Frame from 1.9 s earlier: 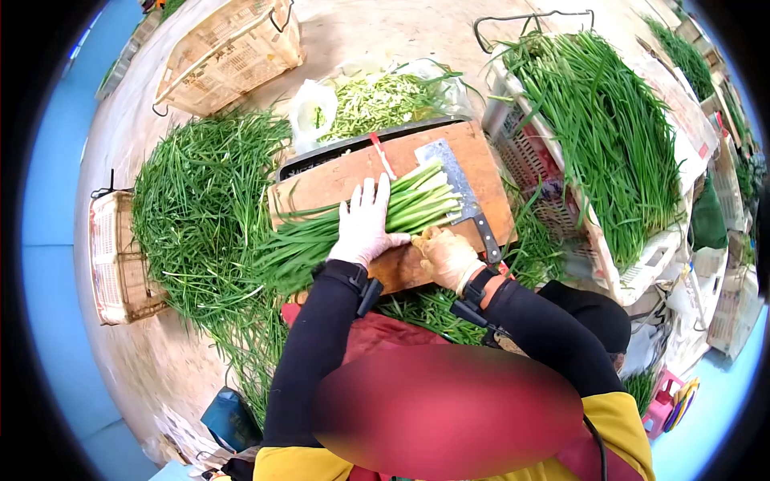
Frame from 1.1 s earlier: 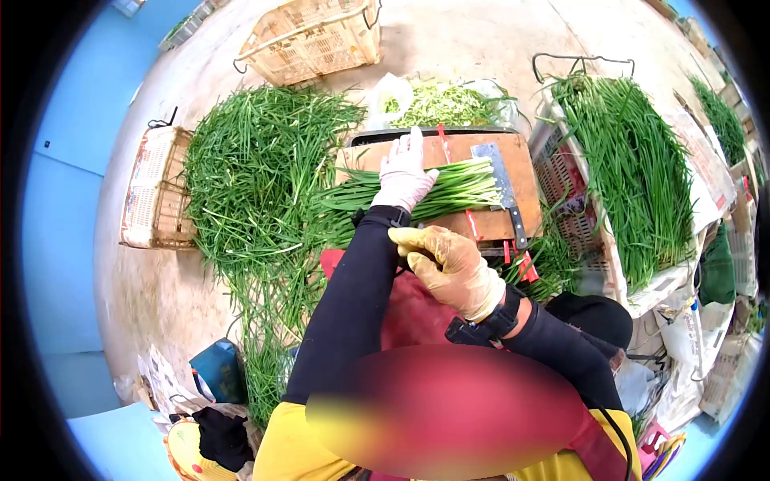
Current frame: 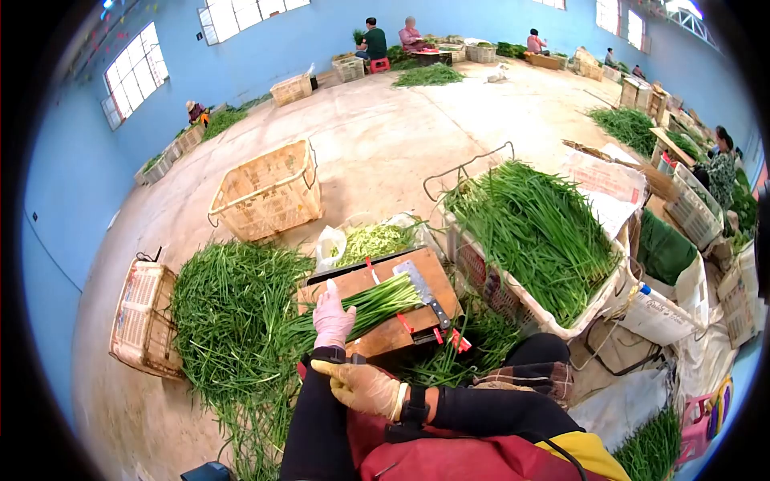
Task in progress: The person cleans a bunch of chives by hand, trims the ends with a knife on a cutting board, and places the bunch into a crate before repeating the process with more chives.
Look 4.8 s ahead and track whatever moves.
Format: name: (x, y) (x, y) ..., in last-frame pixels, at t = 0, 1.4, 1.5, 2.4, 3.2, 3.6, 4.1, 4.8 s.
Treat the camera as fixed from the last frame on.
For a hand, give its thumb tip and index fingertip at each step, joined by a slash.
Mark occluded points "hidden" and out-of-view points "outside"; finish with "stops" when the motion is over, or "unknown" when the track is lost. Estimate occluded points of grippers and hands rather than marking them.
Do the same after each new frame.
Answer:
bunch of long green chives: (556, 222) (556, 222) (556, 222) (556, 222) (553, 219) (553, 209) (533, 257) (533, 257)
left hand: (353, 305)/(327, 276) (357, 312)/(342, 292) (355, 311)/(342, 292) (366, 309)/(352, 292) (366, 313)/(355, 294) (364, 313)/(353, 296) (374, 312)/(360, 296) (373, 314)/(362, 298)
right hand: (337, 386)/(314, 356) (564, 287)/(570, 274) (568, 283)/(586, 264) (558, 242)/(575, 217) (559, 235)/(572, 215) (564, 226)/(572, 219) (554, 244)/(558, 224) (617, 247)/(619, 248)

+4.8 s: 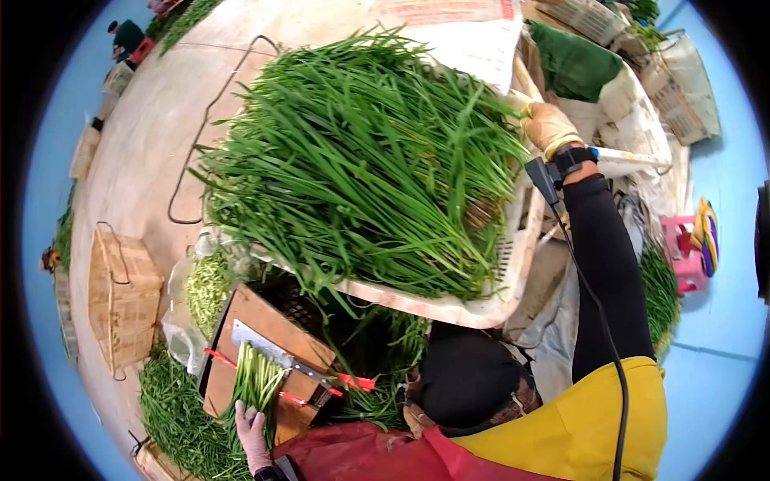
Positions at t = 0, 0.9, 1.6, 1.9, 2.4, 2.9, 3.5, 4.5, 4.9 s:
left hand: (261, 414)/(239, 399) (259, 413)/(240, 397) (260, 412)/(239, 397) (261, 412)/(240, 397) (261, 413)/(241, 397) (257, 413)/(237, 399) (215, 464)/(204, 459) (221, 450)/(207, 444) (222, 459)/(209, 452)
right hand: (528, 114)/(530, 111) (469, 128)/(492, 144) (474, 189)/(485, 138) (473, 199)/(477, 137) (484, 167)/(486, 137) (471, 176)/(463, 153) (491, 154)/(485, 134) (472, 224)/(479, 199) (451, 236)/(456, 210)

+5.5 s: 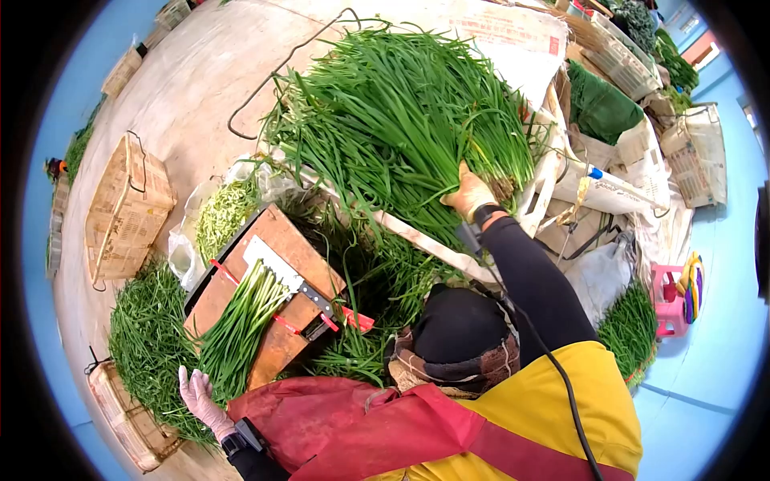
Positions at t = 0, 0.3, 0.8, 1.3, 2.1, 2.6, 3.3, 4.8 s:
bunch of long green chives: (423, 144) (437, 141) (432, 152) (423, 159) (296, 296) (186, 363) (175, 377) (229, 359)
left hand: (194, 373)/(182, 365) (194, 372)/(182, 364) (360, 288)/(349, 255) (441, 271)/(421, 231) (261, 416)/(322, 282) (148, 449)/(116, 375) (157, 463)/(128, 403) (228, 465)/(218, 411)
right hand: (445, 196)/(465, 157) (472, 171)/(468, 173) (458, 194)/(440, 196) (430, 210)/(418, 206) (394, 417)/(344, 374) (470, 312)/(391, 265) (388, 443)/(356, 370) (326, 435)/(298, 407)

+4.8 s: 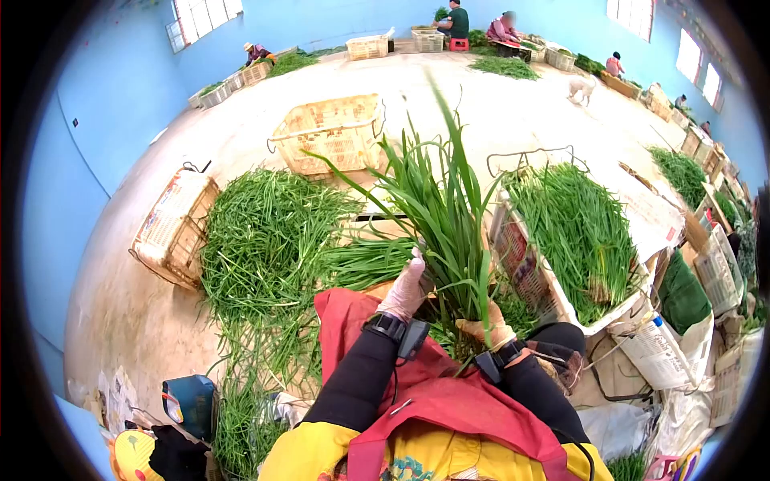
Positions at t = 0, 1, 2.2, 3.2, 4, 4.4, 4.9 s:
bunch of long green chives: (451, 234) (426, 244) (462, 254) (492, 244) (327, 278) (329, 269) (329, 272)
few loose chive stalks: hidden hidden hidden hidden hidden (472, 329) (513, 293)
left hand: (418, 256)/(434, 239) (454, 248)/(457, 241) (508, 278)/(509, 277) (533, 239)/(528, 231) (277, 216)/(285, 213) (274, 209)/(282, 216) (281, 222)/(290, 217)
right hand: (457, 321)/(462, 289) (443, 324)/(441, 297) (472, 333)/(494, 287) (491, 313)/(469, 273) (465, 362)/(470, 358) (464, 316)/(467, 322) (507, 279)/(502, 286)

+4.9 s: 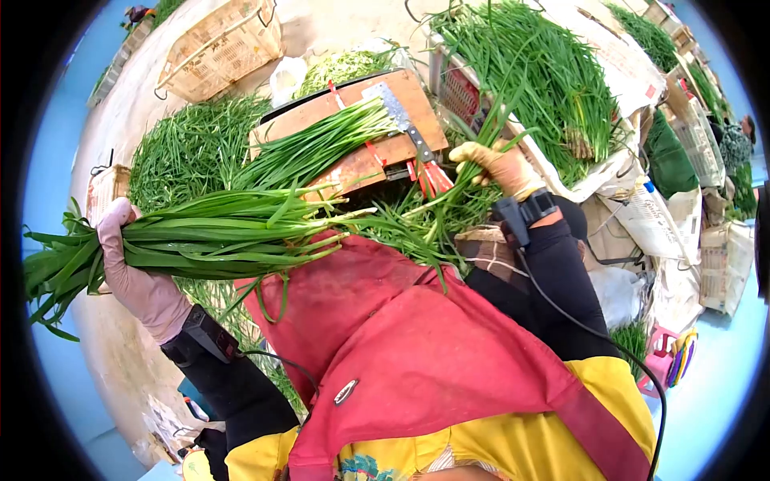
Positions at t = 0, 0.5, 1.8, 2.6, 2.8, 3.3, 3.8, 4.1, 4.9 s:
bunch of long green chives: (199, 238) (175, 266) (181, 255) (259, 214) (256, 211) (279, 213) (195, 188) (200, 168) (181, 140)
few loose chive stalks: (475, 166) (477, 158) (367, 197) hidden hidden hidden hidden hidden hidden
left hand: (112, 222)/(122, 204) (86, 258)/(93, 235) (72, 275)/(85, 235) (77, 245)/(91, 199) (84, 237)/(101, 196) (81, 222)/(105, 177) unknown
right hand: (463, 147)/(458, 157) (462, 169)/(448, 152) (396, 199)/(394, 209) (427, 199)/(403, 176) (437, 196)/(415, 169) (491, 173)/(482, 162) (498, 263)/(476, 219) (404, 223)/(366, 189) (381, 236)/(365, 206)

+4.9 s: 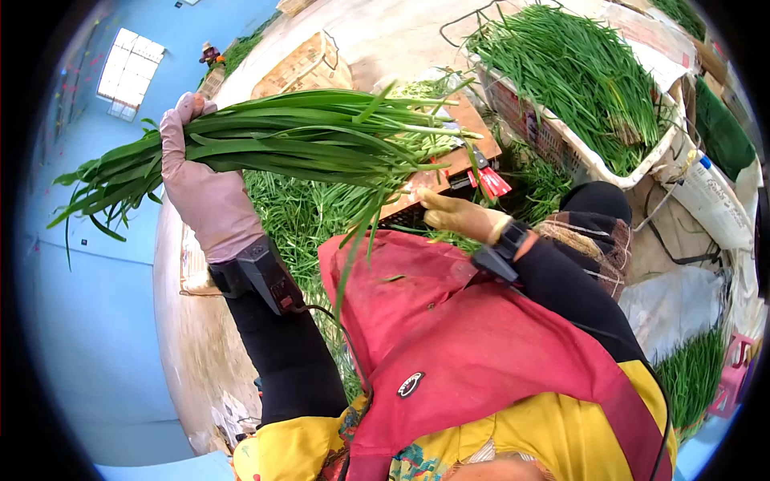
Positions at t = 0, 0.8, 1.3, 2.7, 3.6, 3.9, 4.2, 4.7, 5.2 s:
bunch of long green chives: (271, 138) (270, 144) (278, 188) (280, 190) (297, 156) (346, 225) (347, 260) (348, 263) (346, 255)
left hand: (172, 115)/(191, 96) (165, 126)/(182, 106) (159, 188)/(177, 173) (158, 184)/(175, 169) (165, 169)/(176, 151) (259, 240)/(266, 237) (278, 281)/(287, 274) stops
right hand: (427, 220)/(419, 202) (474, 228)/(476, 208) (443, 148)/(424, 151) (441, 194)/(427, 153) (460, 158)/(447, 142) (443, 192)/(437, 195) (452, 190)/(446, 190) (430, 207)/(431, 208) (409, 220)/(407, 187)

